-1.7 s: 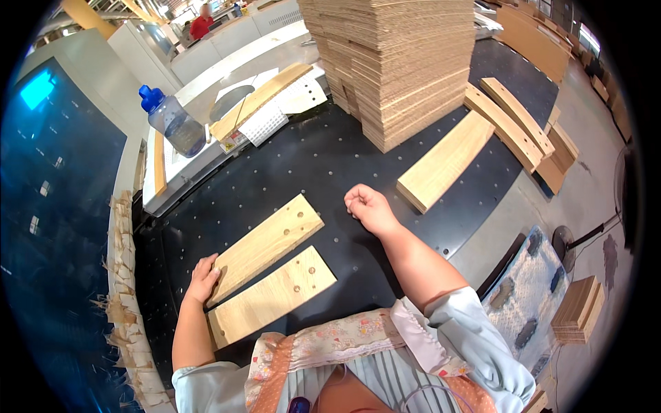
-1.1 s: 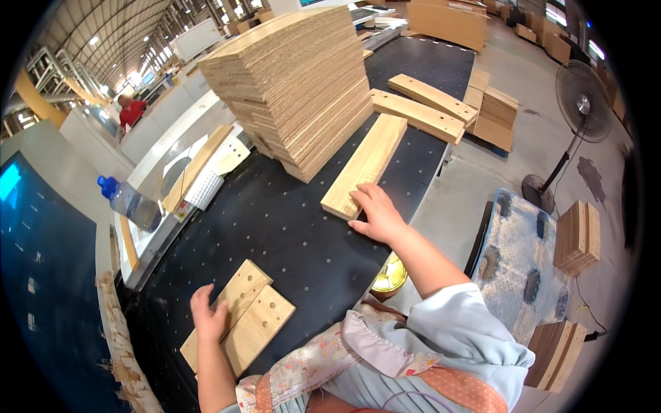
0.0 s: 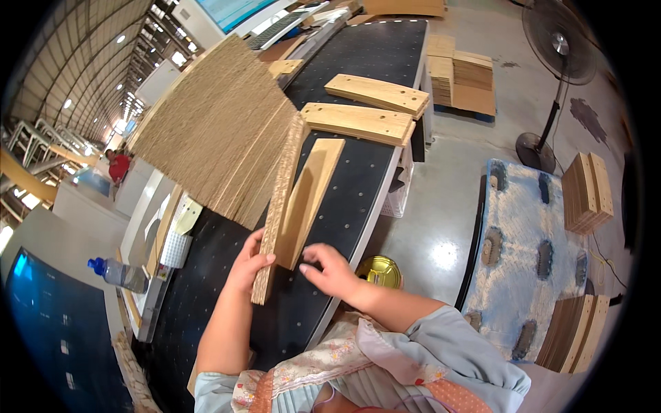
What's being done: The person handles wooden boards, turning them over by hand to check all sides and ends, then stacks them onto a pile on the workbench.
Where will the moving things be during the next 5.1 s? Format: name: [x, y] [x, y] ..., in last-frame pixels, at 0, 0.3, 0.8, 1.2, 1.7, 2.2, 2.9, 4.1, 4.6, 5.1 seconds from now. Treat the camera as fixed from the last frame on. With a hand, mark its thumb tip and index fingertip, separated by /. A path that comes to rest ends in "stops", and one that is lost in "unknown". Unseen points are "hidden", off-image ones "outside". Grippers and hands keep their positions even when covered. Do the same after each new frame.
pair of plain wooden boards: [279, 201] [247, 255] [203, 307] [192, 317] [181, 316] [190, 299] [190, 317] [174, 317] stops
left hand: [273, 256]/[267, 227] [265, 323]/[260, 286] [207, 371]/[224, 331] [199, 374]/[214, 334] [181, 367]/[199, 329] [221, 349]/[193, 319] [199, 348]/[186, 325] [165, 311]/[172, 312] [162, 318]/[168, 317] [155, 322]/[159, 318]
right hand: [304, 268]/[306, 254] [248, 300]/[265, 241] [243, 313]/[215, 300] [228, 321]/[200, 311] [202, 317]/[186, 293] [198, 333]/[188, 292] [319, 280]/[312, 260] [332, 271]/[328, 269] [330, 272]/[327, 271] [324, 278]/[322, 276]

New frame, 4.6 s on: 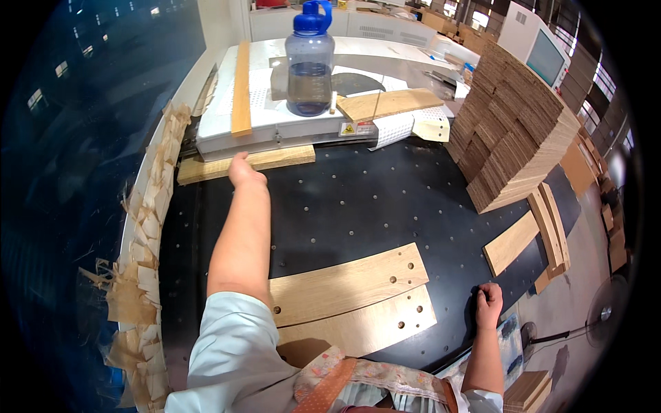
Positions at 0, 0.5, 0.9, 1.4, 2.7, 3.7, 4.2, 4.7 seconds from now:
pair of plain wooden boards: [246, 163] [249, 161] [242, 159] [241, 156] [224, 173] stops
wooden board with large drilled holes: [341, 287] [341, 287] [341, 287] [341, 287] [356, 265] [415, 268] [347, 213] [347, 214]
wooden board with large drilled holes: [349, 330] [349, 330] [349, 330] [349, 330] [349, 330] [377, 284] [323, 218] [324, 224]
left hand: [245, 150]/[245, 154] [229, 144]/[231, 145] [215, 142]/[220, 140] [208, 138]/[215, 139] [301, 283]/[300, 243] [328, 282]/[354, 243] [306, 241]/[321, 202] [290, 240]/[296, 219]
right hand: [482, 293]/[483, 290] [479, 294]/[480, 292] [475, 293]/[476, 290] [469, 290]/[469, 286] [458, 295]/[458, 289] [432, 242]/[450, 200] [359, 207]/[350, 184] [372, 217]/[358, 201]

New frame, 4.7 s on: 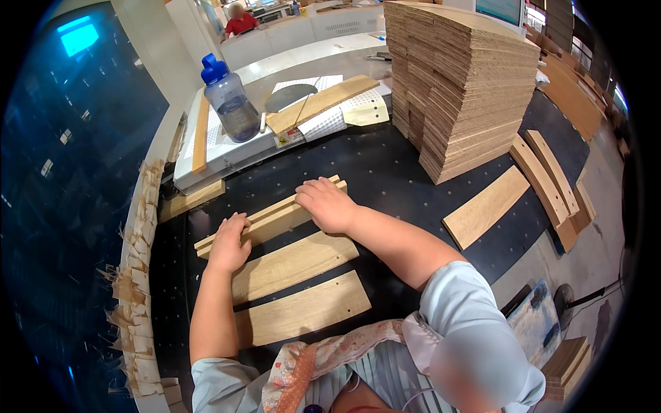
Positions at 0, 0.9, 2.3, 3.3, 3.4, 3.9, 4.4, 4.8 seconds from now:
wooden board with large drilled holes: [268, 214] [270, 218] [275, 217] [272, 245] [276, 243] [280, 250] stops
wooden board with large drilled holes: [274, 225] [274, 229] [279, 231] [281, 258] [284, 254] [286, 262] stops
left hand: [249, 242]/[250, 225] [245, 247]/[244, 237] [258, 244]/[253, 235] [275, 267]/[268, 257] [277, 266]/[269, 258] [278, 275]/[269, 269] stops
right hand: [315, 211]/[298, 200] [321, 208]/[318, 203] [322, 213]/[316, 208] [316, 200]/[317, 196] [332, 171]/[333, 170] [318, 137]/[314, 134] stops

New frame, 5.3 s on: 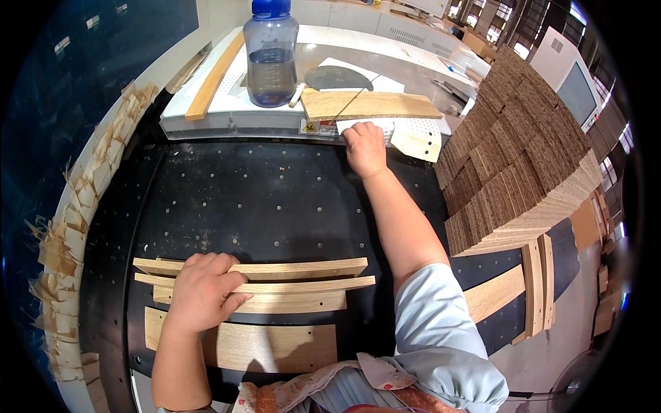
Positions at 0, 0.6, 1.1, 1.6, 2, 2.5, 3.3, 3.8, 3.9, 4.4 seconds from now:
wooden board with large drilled holes: [252, 271] [252, 270] [253, 270] [252, 270] [254, 268] [255, 255] [256, 272] [251, 276] stops
wooden board with large drilled holes: [257, 288] [258, 289] [258, 288] [257, 288] [258, 285] [261, 277] [262, 302] [258, 305] [257, 306] [289, 337]
left hand: [249, 299]/[239, 286] [250, 297]/[240, 288] [250, 298]/[239, 288] [250, 298]/[239, 288] [248, 296]/[239, 283] [232, 289]/[226, 277] [215, 322]/[215, 301] stops
right hand: [350, 140]/[347, 139] [350, 139]/[347, 138] [349, 139]/[347, 138] [352, 144]/[351, 142] [370, 166]/[373, 161] [423, 277]/[423, 270] [403, 354]/[406, 352] [396, 348]/[395, 344] [394, 347]/[395, 344] [388, 360]/[387, 348]

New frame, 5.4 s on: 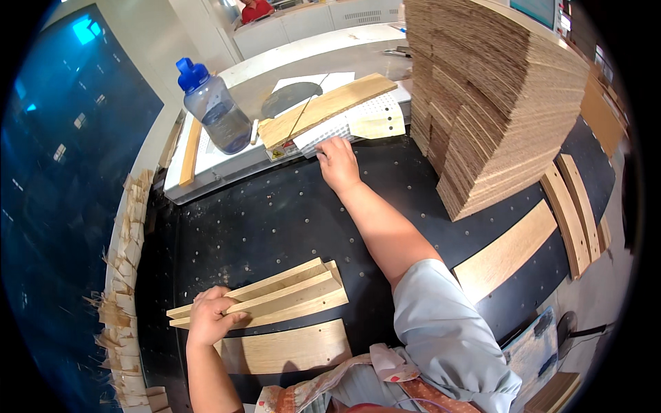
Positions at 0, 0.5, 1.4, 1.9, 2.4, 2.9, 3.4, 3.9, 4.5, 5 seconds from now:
wooden board with large drilled holes: [251, 291] [254, 292] [248, 298] [258, 325] [245, 325] [252, 337] [256, 326] [272, 284] [316, 335] [342, 340]
wooden board with large drilled holes: [258, 306] [261, 305] [254, 314] [268, 341] [252, 345] [252, 345] [263, 342] [281, 296] [319, 342] [343, 345]
left hand: [243, 317]/[235, 308] [248, 321]/[239, 311] [237, 329]/[233, 317] [232, 354]/[227, 338] [227, 353]/[223, 338] [229, 354]/[223, 339] [227, 348]/[223, 332] [243, 312]/[237, 305] [290, 330]/[292, 326] [314, 335]/[310, 333]
right hand: [320, 154]/[319, 148] [316, 145]/[313, 145] [328, 254]/[326, 249] [345, 343]/[334, 337] [345, 342]/[335, 338] [337, 342]/[334, 333] [325, 334]/[323, 323] [371, 345]/[371, 329] [342, 357]/[308, 334] [359, 359]/[330, 339]

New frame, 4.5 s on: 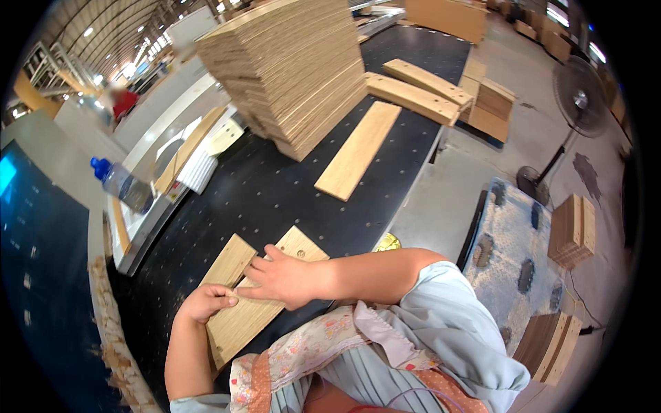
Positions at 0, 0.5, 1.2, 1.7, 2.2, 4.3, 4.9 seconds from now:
wooden board with large drilled holes: [254, 292] [273, 284] [218, 198] [261, 158] [342, 155] [440, 268] [437, 265]
wooden board with large drilled holes: [260, 297] [277, 288] [220, 192] [264, 153] [349, 142] [445, 265] [442, 263]
left hand: [236, 301]/[237, 299] [251, 292]/[249, 294] [215, 213]/[223, 210] [276, 188]/[277, 188] [360, 194]/[340, 166] [428, 281]/[444, 234] [426, 279]/[441, 235]
right hand: [286, 301]/[241, 289] [299, 294]/[257, 283] [300, 266]/[300, 204] [325, 237]/[329, 176] [400, 224]/[405, 172] [498, 275]/[500, 270] [498, 280]/[499, 277]

